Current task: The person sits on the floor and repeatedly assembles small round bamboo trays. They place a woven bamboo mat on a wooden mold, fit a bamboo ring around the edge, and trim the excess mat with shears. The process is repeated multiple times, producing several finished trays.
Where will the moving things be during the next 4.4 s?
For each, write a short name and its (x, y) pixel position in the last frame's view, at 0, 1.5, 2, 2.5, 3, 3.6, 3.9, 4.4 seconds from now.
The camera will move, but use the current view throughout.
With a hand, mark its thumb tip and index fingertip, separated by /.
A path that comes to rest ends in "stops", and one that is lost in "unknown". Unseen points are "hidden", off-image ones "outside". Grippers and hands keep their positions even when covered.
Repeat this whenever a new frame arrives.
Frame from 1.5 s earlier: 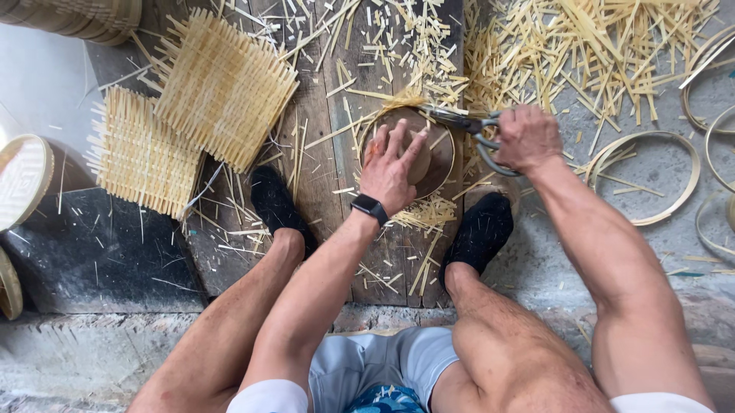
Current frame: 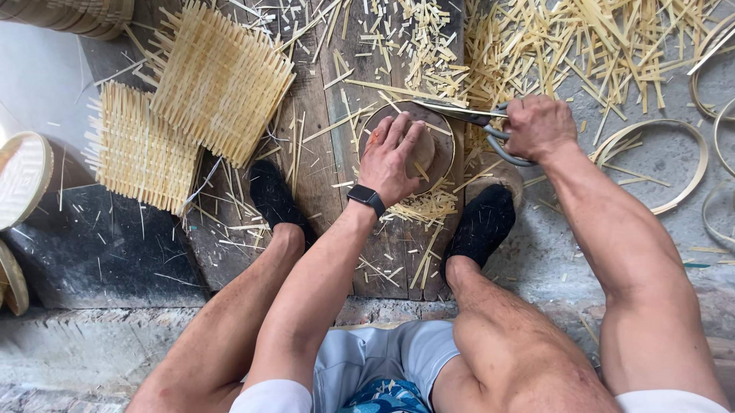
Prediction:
large metal shears: (480, 118) (559, 92) (550, 96) stops
round wooden mold: (410, 148) (414, 155) (420, 156) (423, 159) (432, 150) (418, 139) (436, 143) (448, 145)
round woven bamboo tray: (408, 148) (416, 155) (419, 155) (424, 157) (434, 154) (416, 140) (422, 134) (436, 134)
left hand: (413, 180)/(420, 120) (394, 117)/(382, 101) (427, 105)/(420, 100) (382, 146)/(379, 152) (387, 153)/(393, 161) (390, 173)/(390, 182) (410, 153)/(406, 128) (413, 147)/(419, 134)
right hand: (516, 120)/(525, 125) (535, 124)/(570, 125) (459, 139)/(464, 137) (465, 162)/(468, 163) (482, 161)/(477, 158) (458, 153)/(488, 127) (421, 163)/(461, 126) (443, 166)/(467, 135)

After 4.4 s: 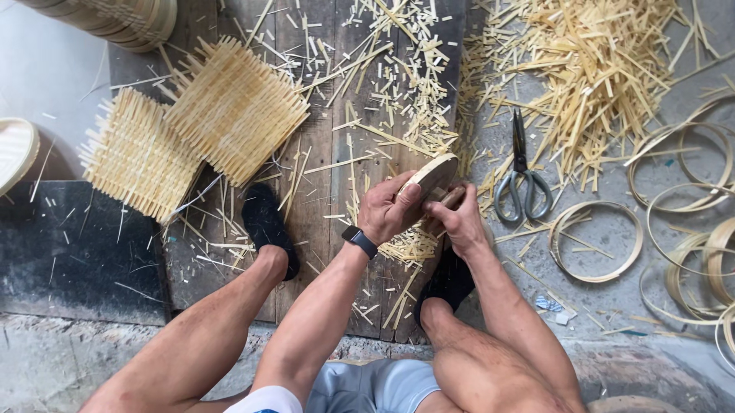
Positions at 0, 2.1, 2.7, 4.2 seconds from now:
round wooden mold: (435, 188) (386, 178) hidden hidden
woven bamboo mat: (140, 156) hidden (384, 182) (385, 187)
thin bamboo ring: (596, 242) (596, 242) (596, 242) (681, 250)
right hand: (429, 205)/(450, 183) (438, 210)/(431, 212) (424, 193)/(429, 188) (604, 259)/(616, 253)

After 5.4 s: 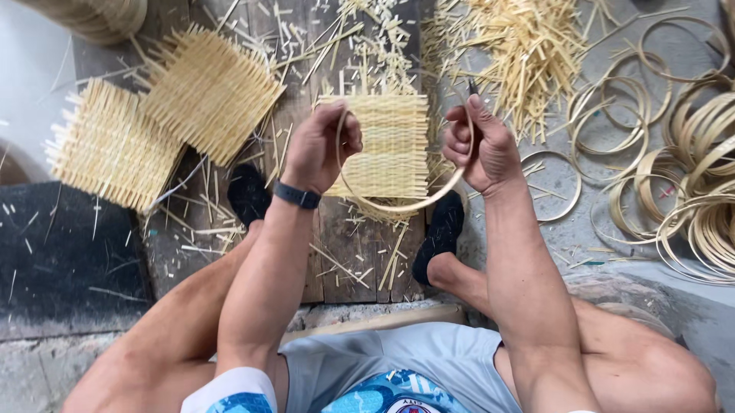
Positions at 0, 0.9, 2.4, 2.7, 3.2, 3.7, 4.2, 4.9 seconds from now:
woven bamboo mat: (379, 146) (379, 146) (379, 146) (379, 146) (378, 140) (376, 141) (373, 158) (368, 162)
thin bamboo ring: (403, 155) (383, 137) (372, 156) (373, 156) (378, 152) (377, 156) (375, 168) (371, 168)
left hand: (333, 104)/(344, 120) (309, 111)/(316, 138) (330, 152)/(323, 151) (329, 151)/(326, 153) (355, 113)/(348, 104) (366, 106)/(364, 106) (363, 113)/(357, 119) (333, 143)/(332, 148)
right hand: (476, 98)/(452, 119) (445, 106)/(439, 137) (411, 144)/(413, 140) (411, 146)/(413, 142) (359, 193)/(354, 140) (367, 156)/(364, 132) (374, 106)/(371, 116) (340, 122)/(355, 124)

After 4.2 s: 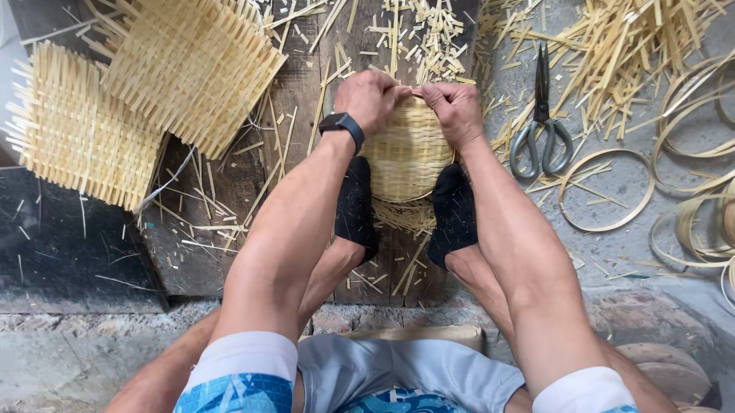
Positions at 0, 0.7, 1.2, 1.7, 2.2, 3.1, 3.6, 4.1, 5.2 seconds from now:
large metal shears: (541, 117) (541, 117) (541, 117) (541, 117) (541, 117) (541, 117) (537, 142) (515, 189) (481, 166)
round wooden mold: hidden hidden hidden hidden hidden (434, 169) (430, 169) (418, 164) (421, 170)
woven bamboo mat: (408, 147) (401, 147) (403, 148) (401, 151) (462, 179) (431, 172) (425, 170) (417, 164) (418, 170)
thin bamboo ring: (408, 147) (403, 147) (403, 151) (401, 153) (464, 185) (433, 174) (427, 172) (419, 166) (420, 171)
left hand: (404, 89)/(395, 94) (359, 122)/(357, 125) (360, 126)/(356, 130) (357, 134)/(356, 127) (449, 200)/(479, 173) (331, 187)/(327, 177) (450, 203)/(412, 146) (431, 202)/(423, 139) (433, 202)/(410, 140)
right hand: (420, 84)/(414, 94) (371, 100)/(391, 103) (372, 101)/(381, 101) (384, 89)/(382, 78) (613, 201)/(617, 192) (405, 206)/(398, 172) (526, 171)/(557, 156) (496, 211)/(502, 205) (484, 190)/(515, 176)

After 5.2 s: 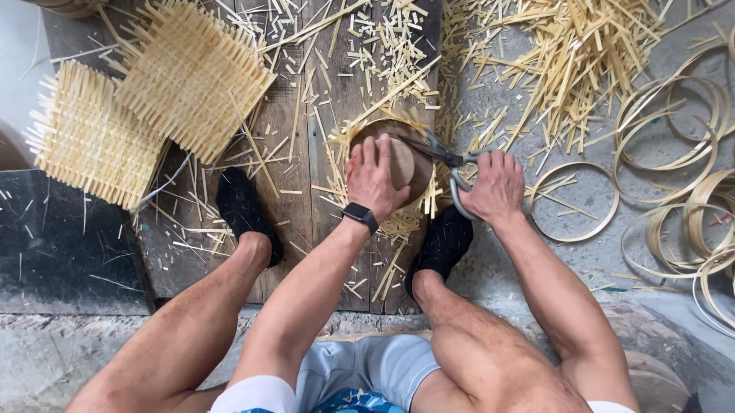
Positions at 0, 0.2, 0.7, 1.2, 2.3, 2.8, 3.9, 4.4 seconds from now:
large metal shears: (452, 159) (460, 160) (464, 154) (458, 152) (450, 148) (455, 148) (443, 142) (448, 144)
left hand: (406, 193)/(378, 134) (401, 195)/(388, 131) (379, 187)/(408, 139) (411, 192)/(379, 135) (410, 184)/(367, 134) (398, 195)/(386, 133) (382, 196)/(413, 152) (398, 202)/(404, 141)
right hand: (456, 181)/(484, 167) (479, 170)/(491, 169) (482, 164)/(496, 165) (483, 163)/(493, 161) (466, 161)/(483, 158) (467, 161)/(487, 153) (466, 155)/(482, 151) (474, 153)/(488, 152)

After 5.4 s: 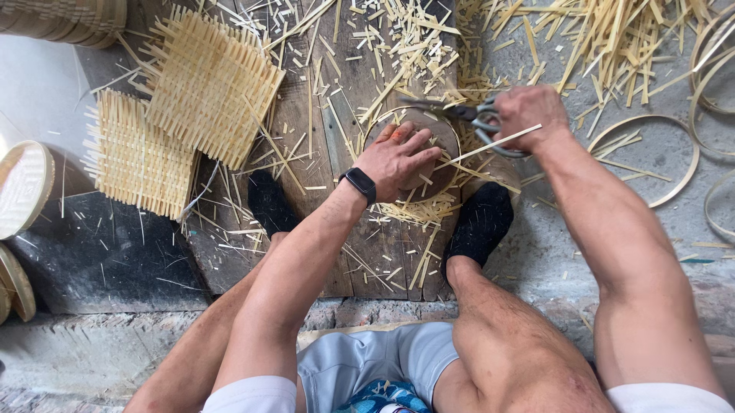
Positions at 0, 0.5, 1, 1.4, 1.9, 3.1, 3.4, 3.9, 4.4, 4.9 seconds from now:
large metal shears: (469, 114) (572, 66) (566, 71) stops
round wooden mold: (417, 153) (414, 159) (417, 165) (418, 164) (419, 169) (411, 157) (429, 179) (434, 177) (414, 172) (518, 165)
woven bamboo mat: (416, 153) (416, 157) (417, 160) (418, 161) (419, 166) (408, 158) (424, 163) (429, 156) (402, 154) (408, 185)
thin bamboo ring: (416, 153) (416, 157) (417, 160) (418, 161) (419, 166) (408, 158) (424, 163) (429, 156) (402, 154) (408, 185)
left hand: (402, 187)/(439, 148) (401, 134)/(382, 119) (406, 124)/(406, 112) (407, 124)/(405, 111) (376, 173)/(377, 179) (391, 192)/(383, 184) (424, 185)/(403, 151) (434, 164)/(422, 150) (383, 141)/(381, 143) (364, 172)/(360, 178)
right hand: (492, 123)/(518, 115) (530, 120)/(540, 112) (452, 139)/(459, 135) (451, 140)/(460, 138) (459, 166)/(465, 162) (447, 176)/(466, 159) (411, 192)/(437, 154) (412, 188)/(435, 163) (406, 192)/(427, 159) (517, 188)/(510, 157)

